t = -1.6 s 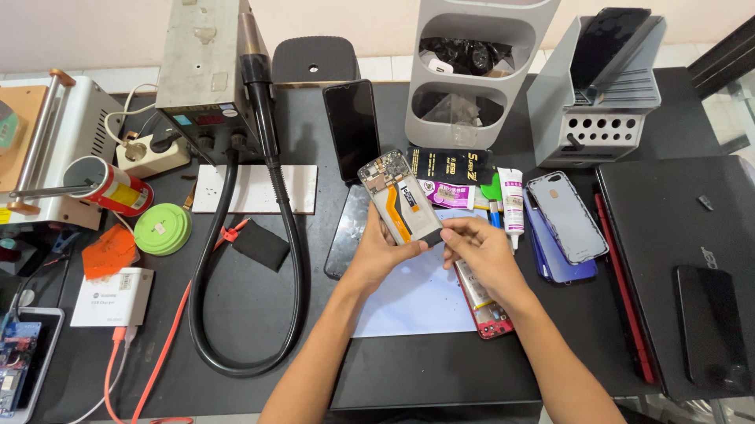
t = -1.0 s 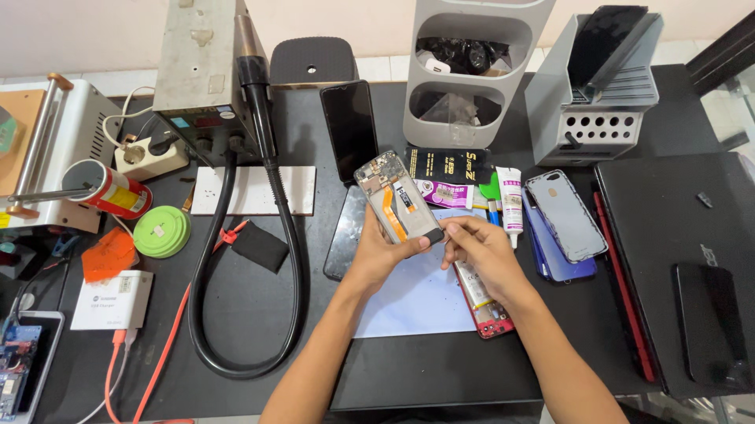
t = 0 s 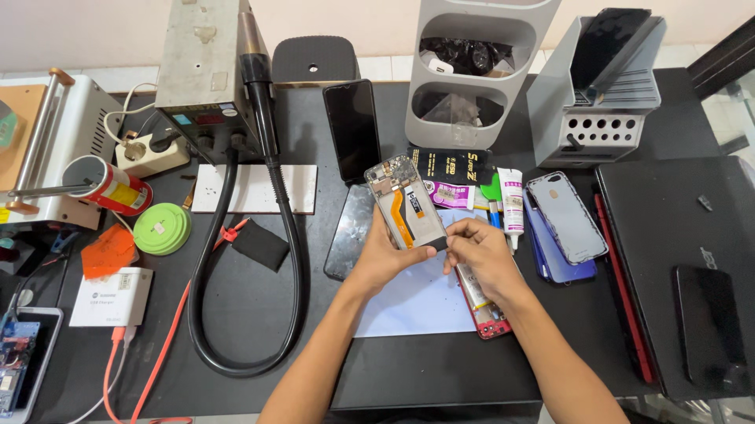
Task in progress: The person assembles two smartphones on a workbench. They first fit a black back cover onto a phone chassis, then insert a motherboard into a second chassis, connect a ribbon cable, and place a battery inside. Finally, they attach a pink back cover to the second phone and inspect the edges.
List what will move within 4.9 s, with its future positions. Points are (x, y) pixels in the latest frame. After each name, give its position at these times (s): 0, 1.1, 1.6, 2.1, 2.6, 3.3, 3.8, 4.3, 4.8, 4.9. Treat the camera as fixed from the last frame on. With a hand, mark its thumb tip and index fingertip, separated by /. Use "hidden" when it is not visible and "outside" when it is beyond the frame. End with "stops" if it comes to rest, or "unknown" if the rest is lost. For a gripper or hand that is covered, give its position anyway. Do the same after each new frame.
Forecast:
left hand: (432, 254)/(405, 194) (430, 253)/(408, 199) (432, 256)/(408, 197) (433, 256)/(408, 196) (436, 255)/(408, 198) (429, 255)/(406, 195) (422, 244)/(399, 191) (412, 227)/(396, 189) (405, 214)/(399, 190) (405, 213)/(400, 190)
right hand: (450, 239)/(446, 238) (447, 249)/(445, 255) (448, 250)/(448, 261) (450, 251)/(451, 266) (454, 250)/(459, 262) (442, 241)/(453, 258) (469, 264)/(481, 247) (476, 290)/(480, 253) stops

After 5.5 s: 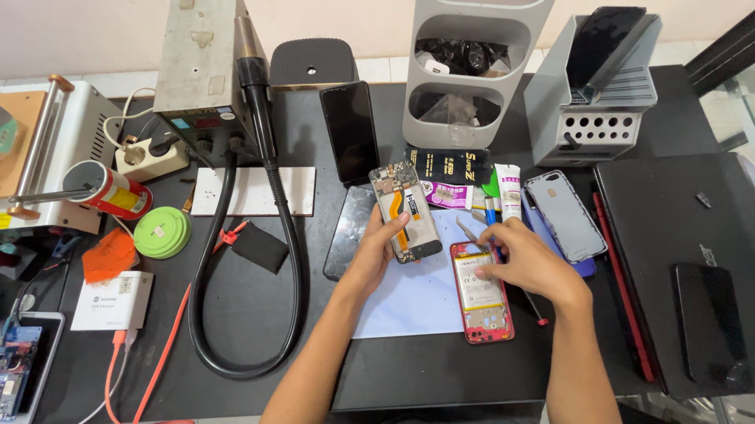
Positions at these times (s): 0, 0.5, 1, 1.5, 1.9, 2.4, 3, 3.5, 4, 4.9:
phone chassis with screen and orange ribbon cable: (405, 212) (405, 212) (406, 213) (408, 213) (421, 225) (431, 231) stops
white phone battery with yellow edges: (479, 281) (479, 281) (478, 283) (490, 262) (451, 237) (432, 242) (427, 238) (425, 235) (426, 236) (429, 241)
left hand: (406, 214)/(405, 193) (407, 216)/(403, 194) (407, 217)/(404, 194) (408, 218)/(403, 194) (402, 213)/(423, 208) (410, 219)/(432, 220) (427, 233)/(426, 212) (423, 227)/(424, 212) (425, 228)/(425, 212) (433, 240)/(431, 216)
right hand: (478, 272)/(481, 247) (487, 248)/(491, 247) (479, 259)/(481, 244) (488, 235)/(477, 225) (468, 229)/(470, 200) (449, 238)/(455, 206) (444, 239)/(446, 213) (442, 240)/(444, 211) (444, 235)/(445, 218) (444, 234)/(445, 227)

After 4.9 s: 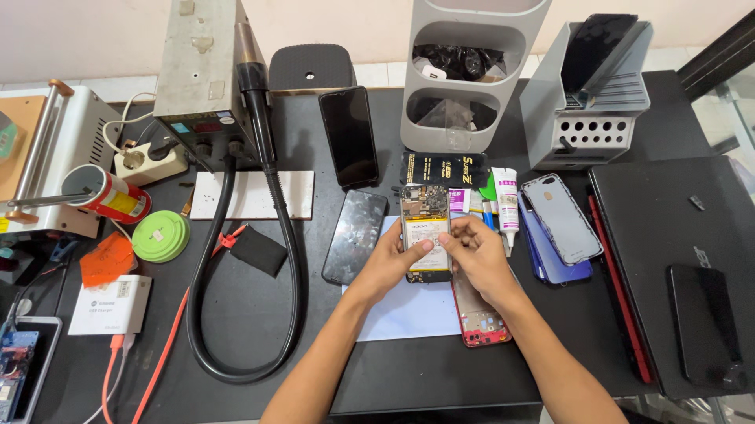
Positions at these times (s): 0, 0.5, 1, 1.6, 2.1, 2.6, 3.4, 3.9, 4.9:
phone chassis with screen and orange ribbon cable: (426, 233) (401, 215) (389, 214) (389, 215) (414, 225) (413, 217) (426, 221) (425, 225) (412, 209)
white phone battery with yellow edges: (427, 244) (405, 225) (391, 222) (392, 223) (418, 233) (417, 224) hidden hidden hidden
pink-red phone back frame with metal plate: (478, 300) (478, 300) (471, 299) (484, 180) (479, 199) (449, 200) (429, 217) (427, 222) (412, 207)
left hand: (431, 244)/(429, 219) (408, 223)/(401, 201) (391, 215)/(390, 194) (387, 216)/(392, 193) (412, 221)/(417, 204) (395, 213)/(410, 199) (410, 224)/(423, 205) (412, 224)/(422, 202) (399, 213)/(411, 200)
right hand: (442, 238)/(442, 230) (479, 237)/(483, 224) (468, 250)/(468, 245) (523, 203)/(514, 187) (499, 237)/(498, 169) (452, 236)/(461, 193) (412, 255)/(429, 209) (408, 263)/(420, 213) (451, 227)/(443, 234)

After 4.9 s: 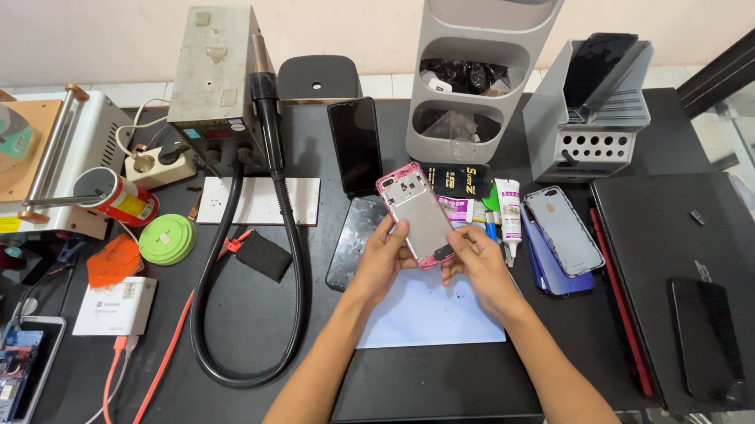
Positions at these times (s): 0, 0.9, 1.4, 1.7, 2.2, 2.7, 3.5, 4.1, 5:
phone chassis with screen and orange ribbon cable: (415, 218) (466, 261) (440, 247) (440, 248) (445, 265) (457, 239) (445, 222) (435, 241) (446, 249)
pink-red phone back frame with metal plate: (415, 216) (466, 260) (440, 246) (440, 247) (445, 265) (457, 239) (445, 221) (435, 239) (446, 247)
left hand: (403, 221)/(414, 209) (445, 286)/(456, 262) (417, 239)/(429, 240) (417, 238)/(426, 241) (433, 257)/(435, 248) (405, 230)/(423, 230) (389, 219)/(410, 220) (404, 231)/(421, 233) (418, 243)/(434, 240)
right hand: (454, 236)/(446, 243) (509, 218)/(483, 215) (492, 221)/(469, 223) (492, 224)/(471, 228) (486, 226)/(469, 235) (519, 210)/(491, 205) (504, 212)/(478, 207) (488, 219)/(464, 221) (502, 216)/(475, 216)

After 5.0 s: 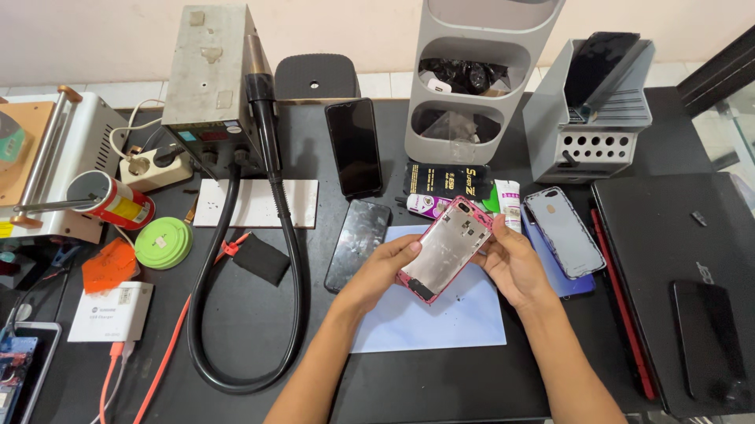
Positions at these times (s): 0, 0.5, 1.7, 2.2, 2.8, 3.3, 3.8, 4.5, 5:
phone chassis with screen and orange ribbon cable: (446, 250) (449, 251) (439, 230) (431, 236) (414, 245) (416, 248) (421, 228) (428, 238) (430, 237)
pink-red phone back frame with metal plate: (446, 249) (449, 250) (439, 229) (431, 235) (419, 244) (419, 247) (420, 235) (428, 242) (428, 240)
left hand: (418, 244)/(433, 241) (419, 252)/(432, 242) (422, 240)/(429, 229) (427, 251)/(424, 236) (406, 236)/(418, 236) (401, 236)/(418, 230) (405, 236)/(396, 203) (398, 234)/(401, 224) (410, 243)/(407, 229)
right hand: (502, 217)/(474, 216) (505, 216)/(476, 217) (467, 239)/(464, 241) (458, 246)/(458, 243) (419, 279)/(430, 248) (427, 267)/(432, 245) (451, 251)/(451, 236) (453, 252)/(451, 239) (455, 250)/(458, 236)

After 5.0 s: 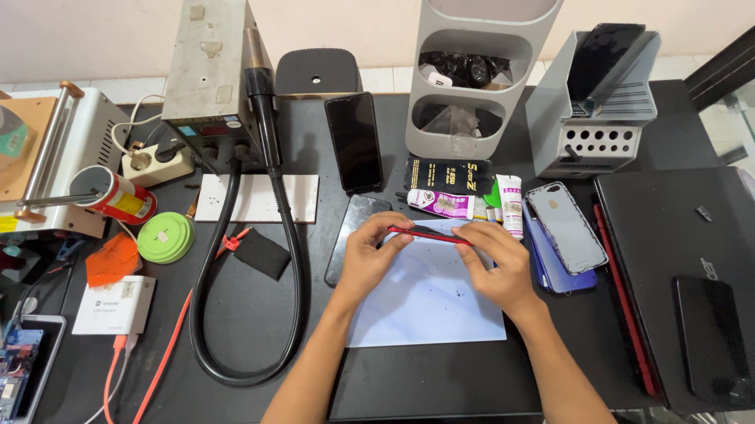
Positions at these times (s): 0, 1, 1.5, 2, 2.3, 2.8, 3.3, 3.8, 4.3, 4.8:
phone chassis with screen and orange ribbon cable: (431, 232) (426, 242) (430, 230) (426, 225) (424, 229) (427, 224) (440, 218) (435, 216) (432, 223) (442, 227)
pink-red phone back frame with metal plate: (429, 236) (425, 244) (429, 236) (425, 230) (424, 231) (427, 227) (440, 218) (435, 216) (432, 223) (442, 227)
left hand: (411, 238)/(408, 224) (426, 252)/(419, 237) (411, 242)/(403, 230) (402, 236)/(393, 222) (401, 235)/(393, 220) (402, 231)/(395, 218) (396, 217)/(410, 209) (381, 211)/(406, 210) (397, 220)/(406, 203) (410, 226)/(420, 212)
right hand: (456, 245)/(459, 231) (447, 253)/(449, 243) (454, 246)/(460, 231) (468, 245)/(468, 228) (466, 245)/(466, 232) (487, 235)/(467, 226) (493, 221)/(478, 222) (489, 221)/(476, 224) (477, 240)/(451, 230) (481, 229)/(458, 228)

